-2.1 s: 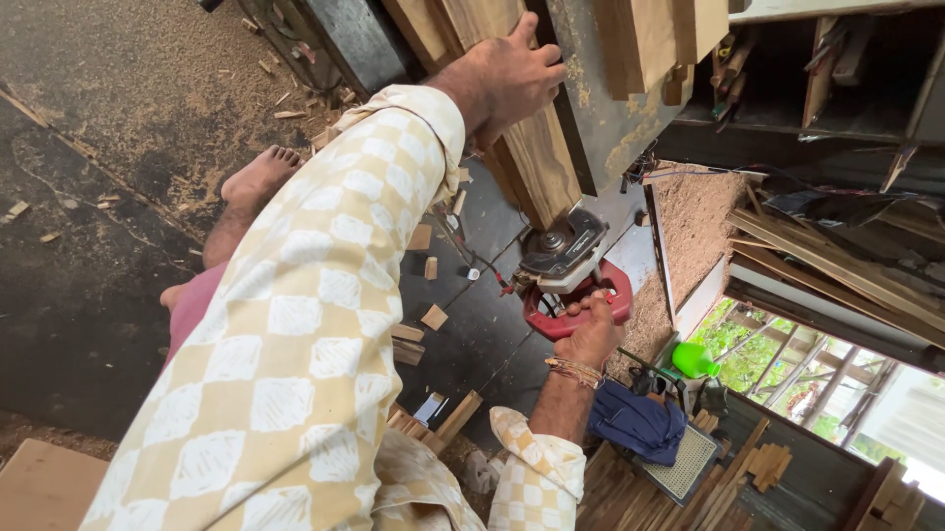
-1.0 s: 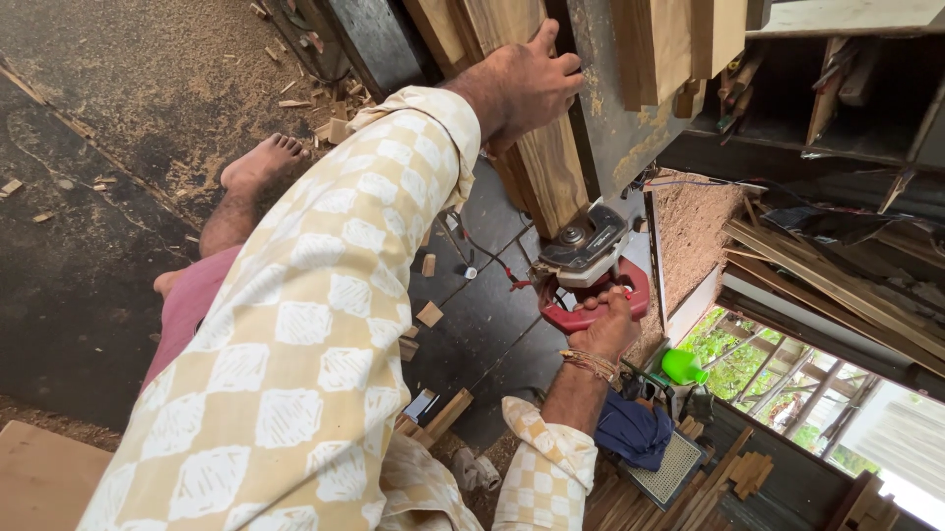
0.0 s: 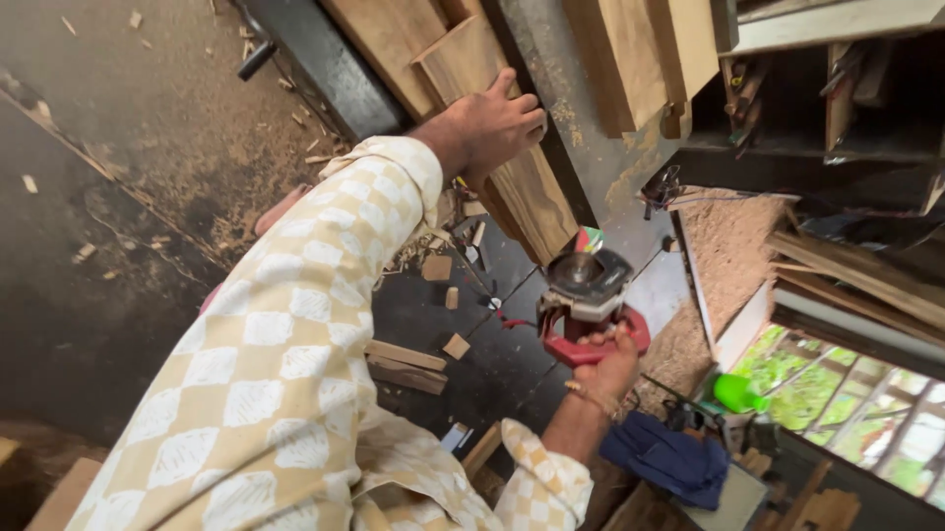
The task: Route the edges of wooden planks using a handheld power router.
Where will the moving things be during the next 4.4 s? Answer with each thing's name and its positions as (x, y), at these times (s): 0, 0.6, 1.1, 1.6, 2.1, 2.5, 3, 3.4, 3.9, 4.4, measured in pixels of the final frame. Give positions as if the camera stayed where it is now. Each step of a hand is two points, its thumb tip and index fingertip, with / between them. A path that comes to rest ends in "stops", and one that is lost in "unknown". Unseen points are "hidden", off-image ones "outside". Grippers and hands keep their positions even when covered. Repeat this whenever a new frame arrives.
red handheld power router: (591, 305) (499, 444) (435, 462) (506, 409) (548, 379) (567, 323) (544, 292) (541, 285) (546, 289) (550, 280)
dark-grained wooden plank: (495, 140) (517, 162) outside (652, 50) stops
light brown wooden plank: (391, 44) (391, 44) (391, 44) (459, 70) (459, 98) (514, 142) (507, 118) (495, 109) (498, 106) (494, 101)
left hand: (472, 187)/(531, 129) (492, 183)/(557, 143) (536, 32)/outside (361, 112)/(391, 32) (386, 134)/(427, 48) (446, 164)/(504, 101) (453, 154)/(508, 86) (459, 159)/(509, 87) (461, 157)/(515, 86) (457, 153)/(521, 84)
right hand: (620, 327)/(618, 328) (529, 458)/(523, 460) (463, 498)/(458, 492) (540, 430)/(534, 433) (585, 399)/(582, 396) (593, 345)/(597, 332) (570, 300)/(571, 294) (569, 293)/(570, 288) (574, 298)/(574, 290) (576, 289)/(575, 289)

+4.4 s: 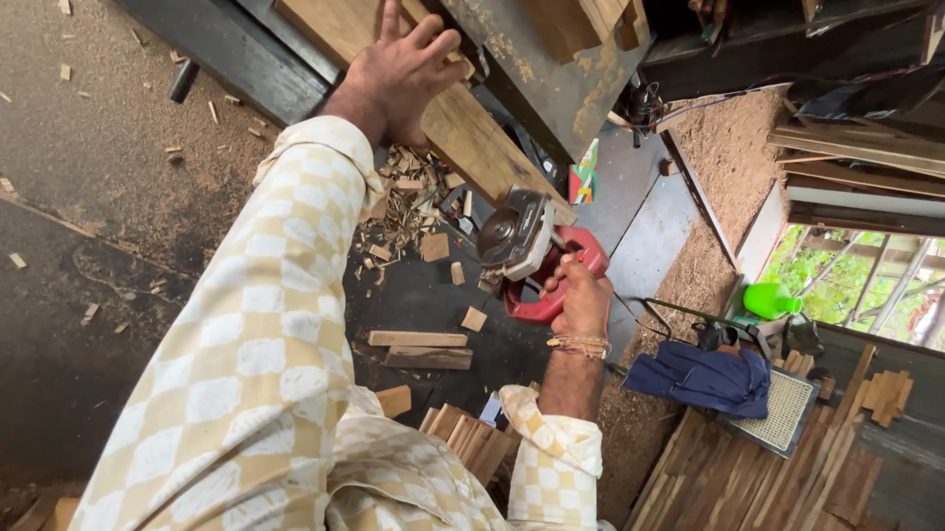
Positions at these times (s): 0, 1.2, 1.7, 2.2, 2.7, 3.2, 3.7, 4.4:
red handheld power router: (539, 254) (532, 242) (538, 237) (538, 234) (557, 228) (558, 215) (561, 209) (564, 200)
light brown wooden plank: (425, 96) (422, 90) (423, 89) (422, 89) (430, 88) (428, 82) stops
left hand: (417, 148)/(463, 63) (420, 141)/(462, 68) (418, 140)/(459, 67) (420, 135)/(455, 68) (444, 142)/(474, 63) stops
right hand: (567, 257)/(566, 257) (564, 249)/(565, 250) (566, 247)/(568, 249) (563, 248)/(565, 241) (584, 244)/(586, 239) (588, 230)/(589, 227) (590, 224)/(592, 220) (593, 211)/(595, 215)

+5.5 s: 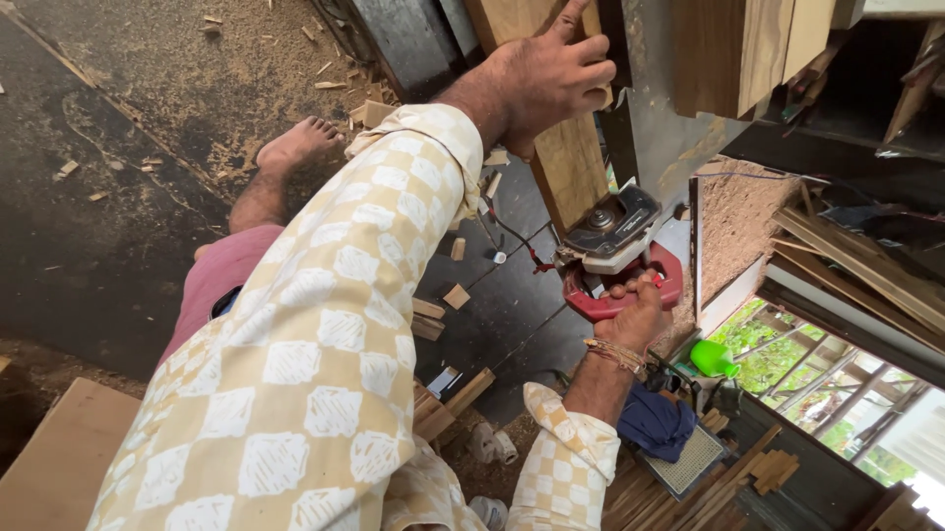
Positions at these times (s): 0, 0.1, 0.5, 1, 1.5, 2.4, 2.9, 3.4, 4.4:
red handheld power router: (619, 252) (621, 255) (622, 250) (517, 364) (410, 409) (502, 310) (527, 300) (543, 363) (572, 305)
light brown wooden plank: (549, 96) (551, 97) (544, 82) (509, 66) (506, 67) outside outside (407, 22) (527, 79)
left hand: (520, 153)/(594, 92) (519, 150)/(590, 92) (520, 146)/(591, 99) (500, 155)/(568, 92) (513, 186)/(588, 168) outside outside (366, 61)/outside (490, 115)/(580, 61)
right hand: (644, 277)/(649, 271) (644, 276)/(651, 268) (648, 278)/(651, 271) (562, 375)/(555, 377) (433, 434)/(436, 436) (536, 335)/(529, 331) (567, 321)/(563, 321) (582, 389)/(571, 387) (605, 316)/(608, 304)

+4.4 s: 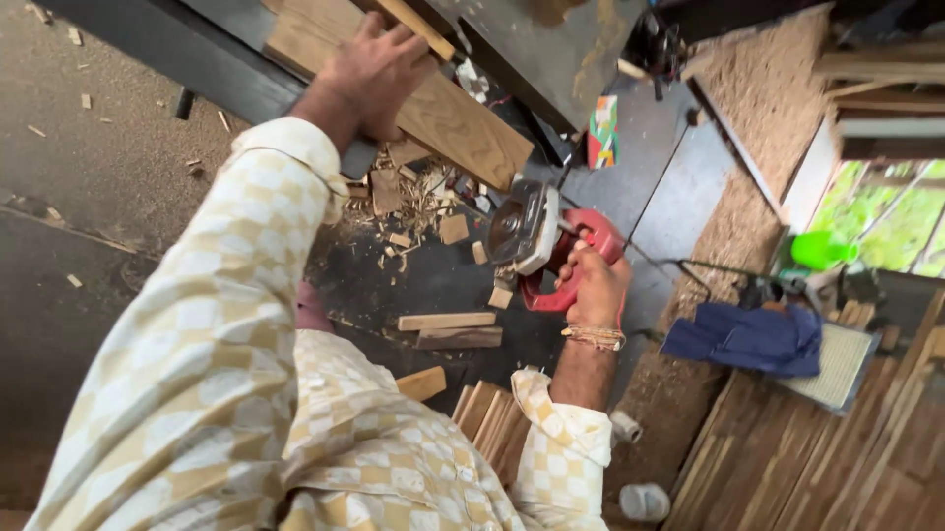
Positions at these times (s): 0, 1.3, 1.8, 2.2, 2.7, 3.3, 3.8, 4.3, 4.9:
red handheld power router: (551, 248) (505, 215) (485, 203) (482, 202) (476, 197) (486, 190) (487, 183) (489, 178) (495, 171)
left hand: (393, 134)/(432, 53) (394, 128)/(417, 55) (395, 133)/(419, 55) (393, 131)/(418, 63) (396, 128)/(421, 58) (398, 131)/(419, 69) (406, 135)/(422, 72) stops
right hand: (582, 242)/(584, 231) (567, 229)/(570, 224) (564, 227)/(568, 219) (566, 223)/(570, 223) (566, 218)/(571, 211) (580, 209)/(586, 203) (584, 199)/(586, 195) (586, 194)/(589, 192) (592, 187)/(593, 184)

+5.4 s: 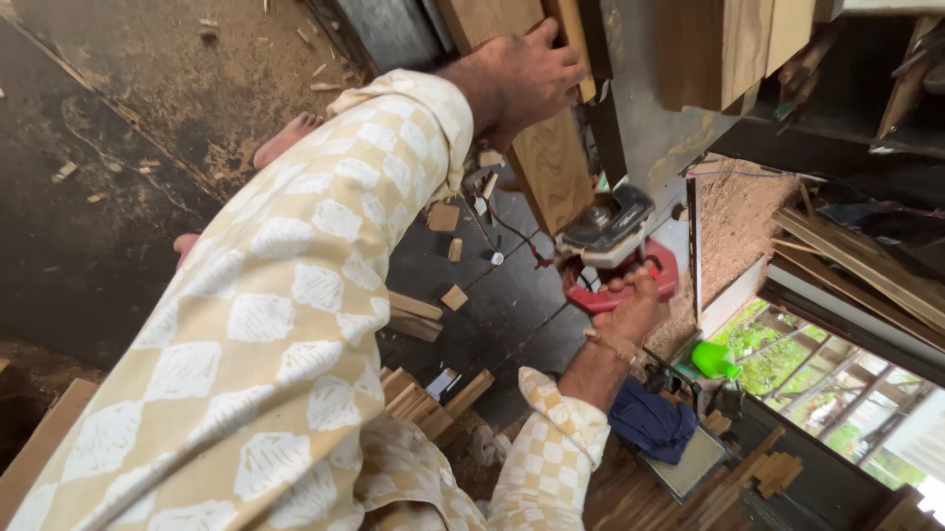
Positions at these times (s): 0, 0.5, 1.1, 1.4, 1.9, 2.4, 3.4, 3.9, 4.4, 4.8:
red handheld power router: (617, 251) (654, 322) (775, 327) (731, 303) (766, 304) (768, 349) (768, 349) (768, 349) hidden hidden
light brown wooden plank: (527, 103) (499, 114) (511, 164) (497, 182) (555, 212) (748, 28) (806, 4) hidden hidden hidden
left hand: (486, 146)/(542, 104) (463, 153)/(525, 111) (451, 185)/(535, 141) (437, 187)/(522, 142) (484, 205)/(562, 139) (654, 54)/outside (516, 190)/(526, 170) (250, 186)/(261, 176) (270, 82)/(273, 50) (384, 178)/(387, 155)
right hand: (641, 274)/(646, 265) (626, 328)/(625, 325) (648, 274)/(646, 274) (622, 241)/(622, 247) (611, 213)/(613, 208) (512, 267)/(499, 273) (367, 288)/(354, 293) (285, 333)/(271, 336) (288, 311)/(278, 303) (311, 339)/(305, 334)

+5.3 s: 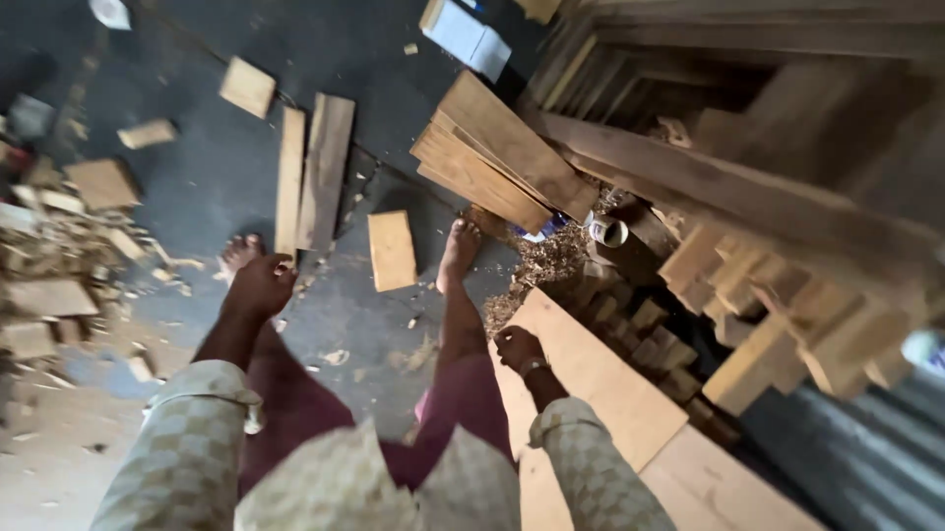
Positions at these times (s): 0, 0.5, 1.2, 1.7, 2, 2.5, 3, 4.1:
short pale wooden plank: (480, 174) (480, 174) (367, 192) (337, 193) (325, 185) (285, 345) (234, 290) (193, 231)
short pale wooden plank: (470, 189) hidden hidden hidden (297, 193) (339, 205) (347, 210) (250, 350)
left hand: (298, 271)/(292, 260) (339, 172)/(289, 141) (296, 166)/(268, 147) (241, 148)/(208, 135) (328, 223)/(348, 178) (276, 391)/(262, 335) (310, 354)/(248, 343) (268, 192)/(259, 158)
right hand: (499, 333)/(501, 333) (480, 226)/(503, 228) (396, 226)/(412, 220) (446, 216)/(464, 231) (399, 223)/(427, 219) (402, 245)/(412, 210) (420, 260)/(424, 219) (598, 255)/(566, 249)

